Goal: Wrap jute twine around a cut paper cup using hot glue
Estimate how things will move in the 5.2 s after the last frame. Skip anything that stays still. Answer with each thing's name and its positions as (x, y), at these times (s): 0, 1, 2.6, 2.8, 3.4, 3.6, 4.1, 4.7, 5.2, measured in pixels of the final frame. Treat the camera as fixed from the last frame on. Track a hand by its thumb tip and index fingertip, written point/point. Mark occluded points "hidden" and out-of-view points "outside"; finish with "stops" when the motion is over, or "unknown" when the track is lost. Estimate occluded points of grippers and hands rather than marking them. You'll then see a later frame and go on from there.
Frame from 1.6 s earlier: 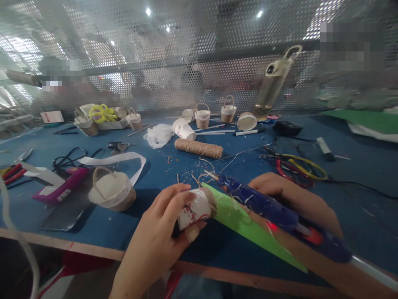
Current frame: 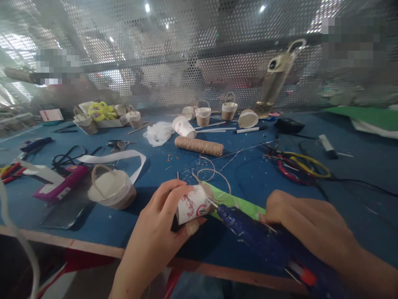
white printed paper cup: (194, 203) (192, 202) (187, 196) (188, 196) (190, 199) stops
blue hot glue gun: (277, 249) (277, 248) (252, 221) (244, 214) (239, 217) stops
jute twine strand: (213, 172) (213, 172) (213, 172) (213, 172) (213, 172) (214, 186) (212, 198) (215, 191) (210, 204)
left hand: (195, 213)/(191, 190) (194, 212)/(189, 188) (188, 203)/(182, 182) (189, 204)/(184, 183) (189, 208)/(186, 185) (188, 207)/(186, 185) (186, 208)/(186, 186) (190, 208)/(187, 184) (190, 208)/(187, 186)
right hand: (264, 230)/(270, 232) (259, 235)/(272, 235) (254, 213)/(249, 212) (251, 211)/(236, 193) (229, 194)/(212, 184) (223, 188)/(221, 191) (221, 202)/(219, 209) (224, 188)/(221, 194) (219, 208)/(214, 213)

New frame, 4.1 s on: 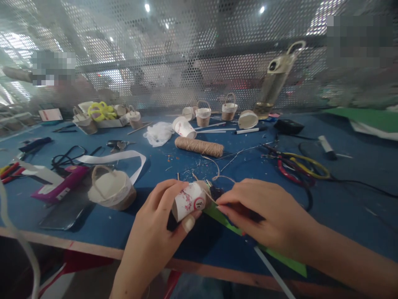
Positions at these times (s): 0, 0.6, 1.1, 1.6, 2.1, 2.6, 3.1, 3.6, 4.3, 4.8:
jute twine strand: (213, 199) (216, 192) (211, 205) (209, 209) (208, 208) (208, 208) (209, 201) (205, 193) (210, 200) (212, 201)
left hand: (187, 209)/(188, 187) (191, 209)/(188, 185) (191, 209)/(188, 187) (192, 211)/(188, 187) (193, 210)/(189, 187) (191, 210)/(189, 187) (194, 211)/(188, 185) (188, 209)/(192, 187) (189, 208)/(189, 186) (195, 212)/(190, 187)
right hand: (223, 203)/(221, 210) (225, 190)/(223, 195) (220, 209)/(215, 214) (219, 212)/(212, 217) (216, 214)/(208, 216) (215, 214)/(209, 217) (217, 208)/(212, 211) (218, 206)/(205, 200) (225, 209)/(211, 210) (227, 209)/(211, 211)

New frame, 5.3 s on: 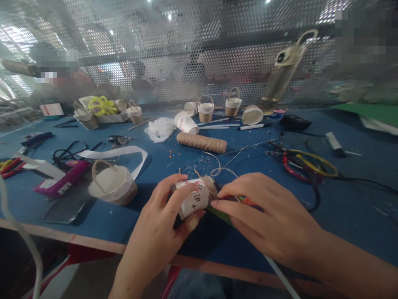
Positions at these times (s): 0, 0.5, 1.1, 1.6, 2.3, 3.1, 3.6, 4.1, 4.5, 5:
blue hot glue gun: hidden (239, 212) (239, 212) (239, 212) (249, 212) (259, 211) (268, 199) (291, 199) (278, 219) (273, 219)
jute twine strand: (215, 194) (217, 191) (197, 166) stops
left hand: (192, 207)/(196, 187) (195, 207)/(197, 186) (195, 207)/(196, 185) (194, 207)/(195, 184) (194, 207)/(194, 184) (194, 206)/(193, 183) (192, 206)/(194, 183) (191, 205)/(187, 181) (191, 204)/(189, 181) (192, 207)/(194, 186)
right hand: (228, 203)/(214, 206) (234, 200)/(221, 202) (246, 203)/(234, 207) (256, 194)/(242, 192) unknown

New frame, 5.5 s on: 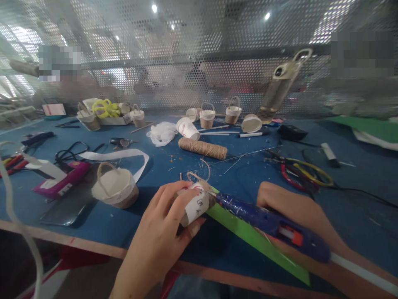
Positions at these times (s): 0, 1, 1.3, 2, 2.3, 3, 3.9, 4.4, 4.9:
blue hot glue gun: (274, 225) (277, 234) (275, 228) (276, 229) (276, 235) (271, 239) (272, 238) (270, 240) (259, 235)
left hand: (195, 213)/(199, 192) (194, 212)/(197, 190) (194, 213)/(200, 193) (195, 214)/(200, 192) (195, 213)/(198, 189) (193, 211)/(193, 188) (194, 211)/(195, 189) (192, 210)/(193, 188) (193, 210)/(193, 187)
right hand: (256, 211)/(271, 222) (259, 217)/(276, 229) (261, 211)/(274, 227) (261, 211)/(275, 226) (262, 214)/(276, 229) (260, 213)/(271, 231) (262, 210)/(269, 227) (260, 214)/(268, 230) (257, 217)/(262, 228)

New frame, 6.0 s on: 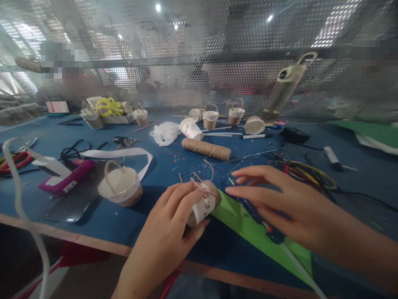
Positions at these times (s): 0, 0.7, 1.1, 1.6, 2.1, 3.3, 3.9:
jute twine strand: (206, 172) (222, 195) (223, 196) (221, 195) (221, 199) (217, 197) (218, 202)

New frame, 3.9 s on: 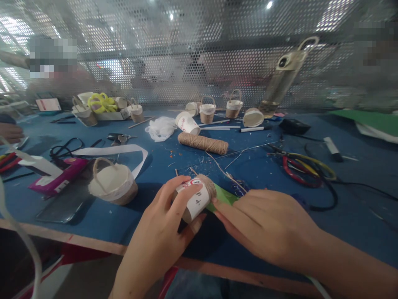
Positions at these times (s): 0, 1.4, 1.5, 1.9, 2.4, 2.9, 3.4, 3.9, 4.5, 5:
jute twine strand: (214, 198) (208, 190) (208, 190) (214, 187) (220, 182) (213, 194) (212, 194) (213, 195) (214, 197) (210, 186)
right hand: (224, 213)/(215, 206) (226, 208)/(209, 196) (228, 207)/(209, 195) (229, 198)/(219, 195) (234, 188)/(227, 186) (231, 204)/(216, 199) (231, 208)/(213, 201) (229, 213)/(212, 203) (224, 212)/(215, 214) (224, 211)/(214, 209)

